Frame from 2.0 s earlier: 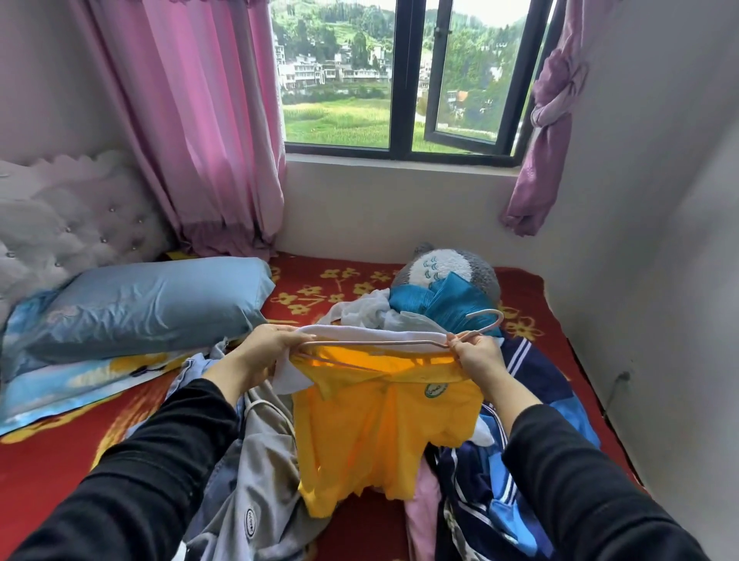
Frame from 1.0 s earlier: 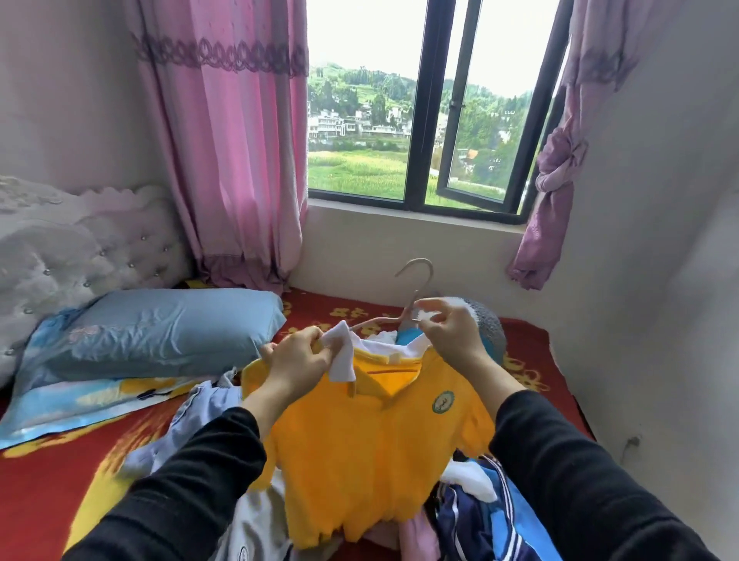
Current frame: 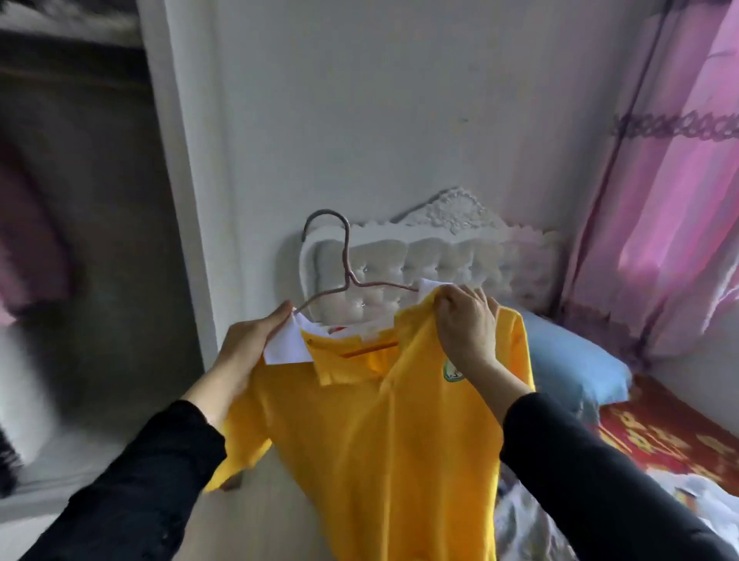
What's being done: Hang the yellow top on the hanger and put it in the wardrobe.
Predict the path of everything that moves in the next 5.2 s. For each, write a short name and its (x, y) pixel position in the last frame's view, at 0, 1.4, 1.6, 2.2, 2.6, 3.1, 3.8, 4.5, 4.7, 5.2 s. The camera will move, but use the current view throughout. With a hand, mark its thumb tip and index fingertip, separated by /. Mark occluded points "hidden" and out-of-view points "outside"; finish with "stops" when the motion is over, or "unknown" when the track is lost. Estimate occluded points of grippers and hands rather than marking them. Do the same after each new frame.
yellow polo shirt: (398, 445) (107, 272) (96, 249) (30, 188) (6, 161) outside outside stops
pink hanger: (350, 287) (78, 197) (66, 180) (25, 110) (1, 89) outside outside outside hidden hidden
left hand: (292, 300)/(293, 324) (29, 216)/(42, 210) (22, 192)/(33, 191) outside outside outside outside (89, 99)/(83, 71) (94, 101)/(85, 70) (95, 104)/(85, 70)
right hand: (447, 296)/(437, 301) (82, 197)/(83, 206) (70, 181)/(66, 186) (21, 113)/(20, 115) outside outside outside (135, 118)/(144, 118) (162, 123)/(165, 114) (153, 117)/(160, 114)

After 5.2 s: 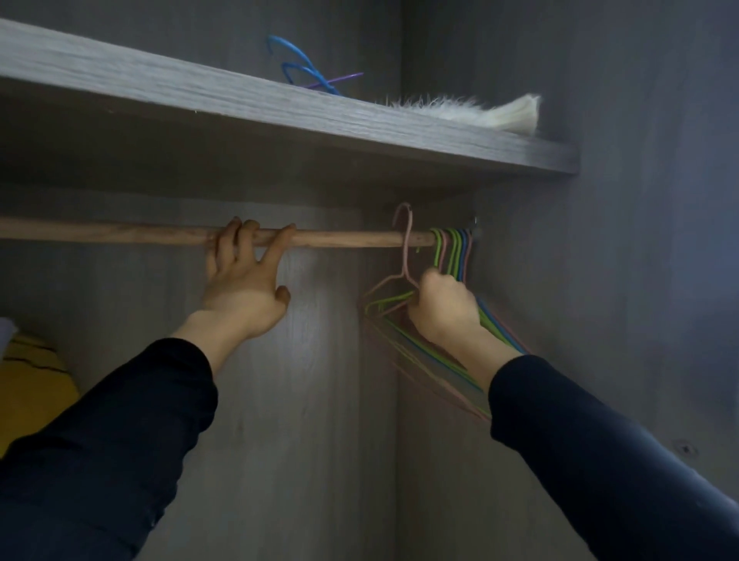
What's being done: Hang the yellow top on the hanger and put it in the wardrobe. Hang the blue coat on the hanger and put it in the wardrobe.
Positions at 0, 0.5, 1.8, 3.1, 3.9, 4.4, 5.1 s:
pink hanger: (406, 295) (407, 363) hidden hidden hidden hidden hidden
left hand: (287, 282)/(288, 216) (291, 299)/(286, 225) unknown
right hand: (417, 295)/(426, 287) (403, 329)/(398, 334) unknown

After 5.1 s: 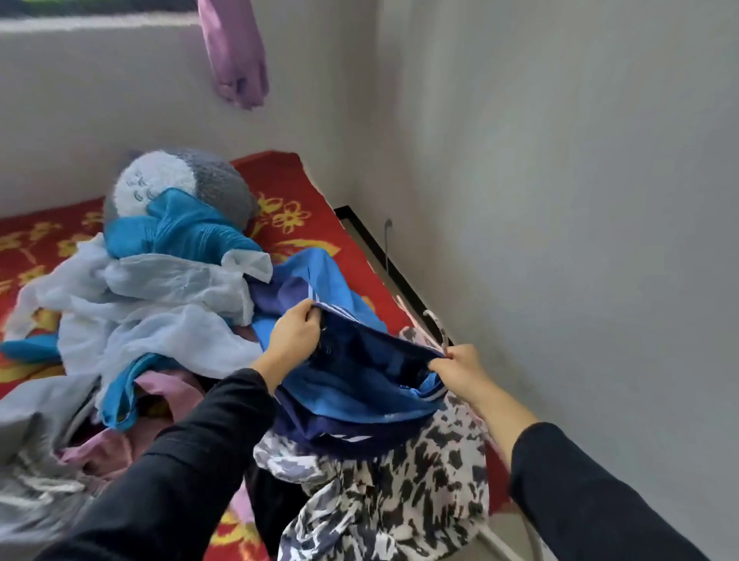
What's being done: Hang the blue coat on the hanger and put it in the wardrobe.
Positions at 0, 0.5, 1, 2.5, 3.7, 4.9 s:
pink hanger: (442, 341) (385, 214) (291, 156) (263, 336) (194, 422) (189, 283)
blue jacket with striped trim: (346, 364) (275, 306) (229, 338) (232, 413) (220, 417) (246, 374)
left hand: (314, 309)/(319, 320) (159, 208)/(133, 193) (22, 252)/(41, 264) (184, 303)/(191, 316) (86, 381)/(132, 372) (63, 295)/(91, 275)
right hand: (427, 371)/(435, 374) (374, 175)/(366, 184) (279, 162)/(265, 170) (234, 334)/(233, 335) (255, 352)/(250, 343) (322, 253)/(320, 254)

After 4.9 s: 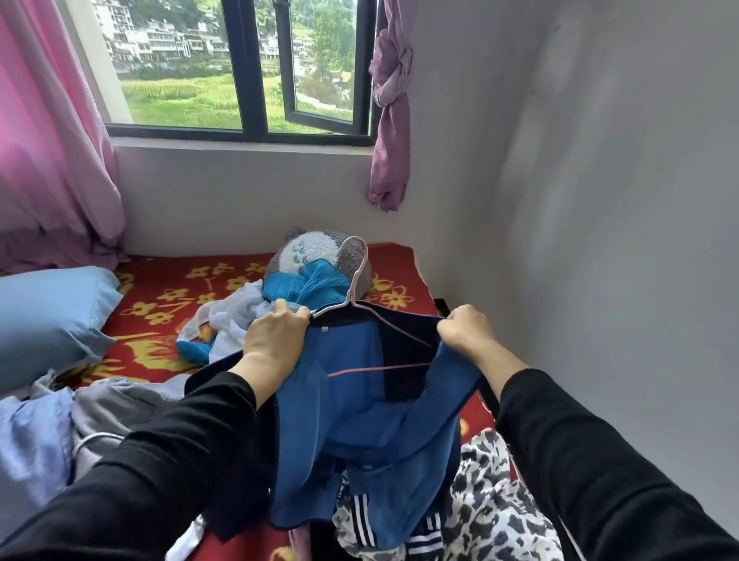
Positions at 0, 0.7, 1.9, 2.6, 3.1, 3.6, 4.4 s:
pink hanger: (356, 330) (304, 265) hidden hidden hidden hidden hidden
blue jacket with striped trim: (352, 416) (306, 400) hidden hidden hidden hidden hidden
left hand: (289, 318)/(301, 309) (244, 288)/(239, 286) unknown
right hand: (449, 332)/(448, 332) (351, 281)/(355, 284) unknown

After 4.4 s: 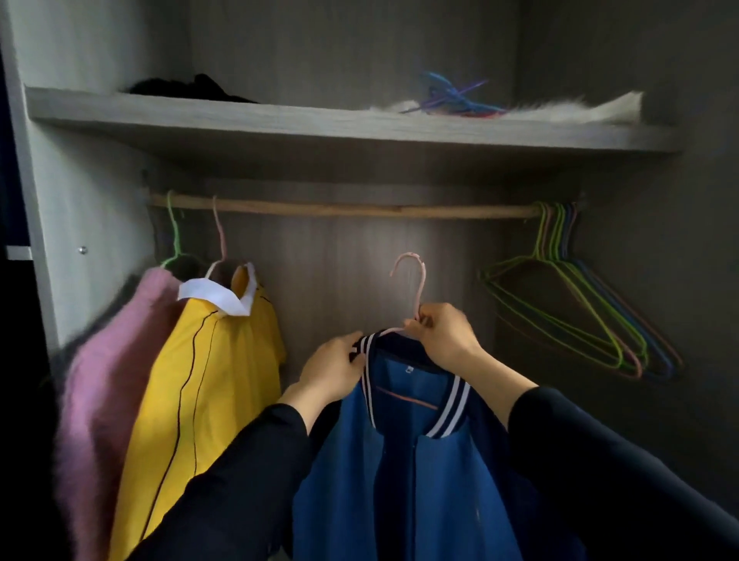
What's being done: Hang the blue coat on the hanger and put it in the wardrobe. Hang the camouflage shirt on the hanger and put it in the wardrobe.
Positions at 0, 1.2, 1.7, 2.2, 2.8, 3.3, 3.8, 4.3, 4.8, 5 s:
pink hanger: (413, 324) (275, 246) (276, 252) (278, 258) (278, 258) (278, 258) hidden hidden hidden hidden
blue jacket with striped trim: (410, 463) (267, 339) (315, 294) (315, 294) (315, 294) (315, 294) (315, 294) hidden hidden hidden
green hanger: (552, 295) (552, 295) (552, 295) (531, 273) (533, 286) (510, 289) (543, 404) outside hidden hidden
left hand: (363, 351)/(362, 331) (229, 222)/(243, 188) (303, 219)/(299, 184) (419, 242)/(422, 205) (414, 250)/(422, 214) (416, 249)/(422, 213) (468, 350)/(466, 329) outside unknown
right hand: (406, 318)/(410, 335) (272, 251)/(272, 260) (338, 256)/(337, 257) (509, 270)/(512, 263) (552, 269)/(555, 266) (523, 252)/(516, 253) (553, 382)/(544, 375) outside unknown

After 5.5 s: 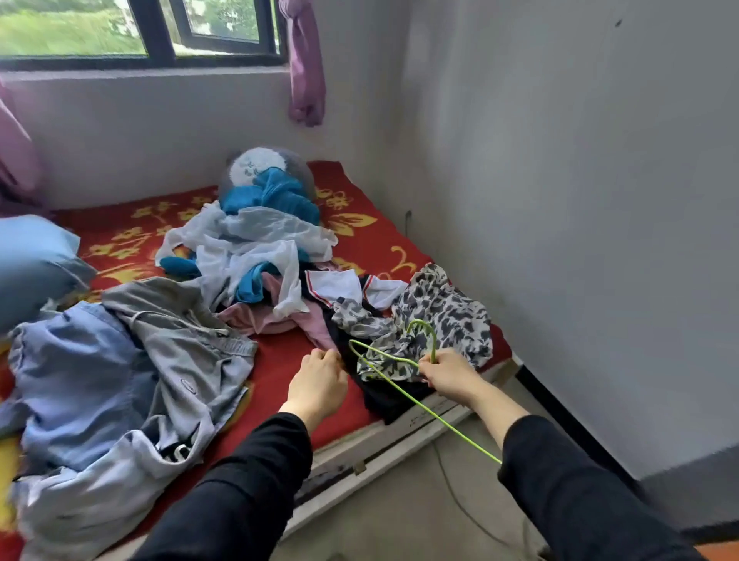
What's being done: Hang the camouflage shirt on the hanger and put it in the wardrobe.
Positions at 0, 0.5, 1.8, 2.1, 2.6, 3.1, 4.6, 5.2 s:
green hanger: (418, 376) (457, 314) (418, 310) (402, 286) (362, 209) (364, 144) (393, 148) (378, 163)
camouflage shirt: (425, 324) (425, 324) (420, 308) (415, 293) (383, 272) (354, 230) (332, 209) (326, 217)
left hand: (339, 367)/(336, 361) (386, 325)/(382, 325) (362, 282)/(369, 285) (360, 266)/(367, 271) (353, 239)/(346, 228) (336, 228)/(335, 235) (299, 133)/(295, 142) (300, 127)/(296, 144)
right hand: (425, 367)/(428, 376) (460, 307)/(461, 312) (404, 331)/(405, 325) (385, 292)/(387, 277) (356, 206)/(359, 215) (347, 107)/(353, 124) (375, 115)/(383, 119) (369, 152)/(366, 155)

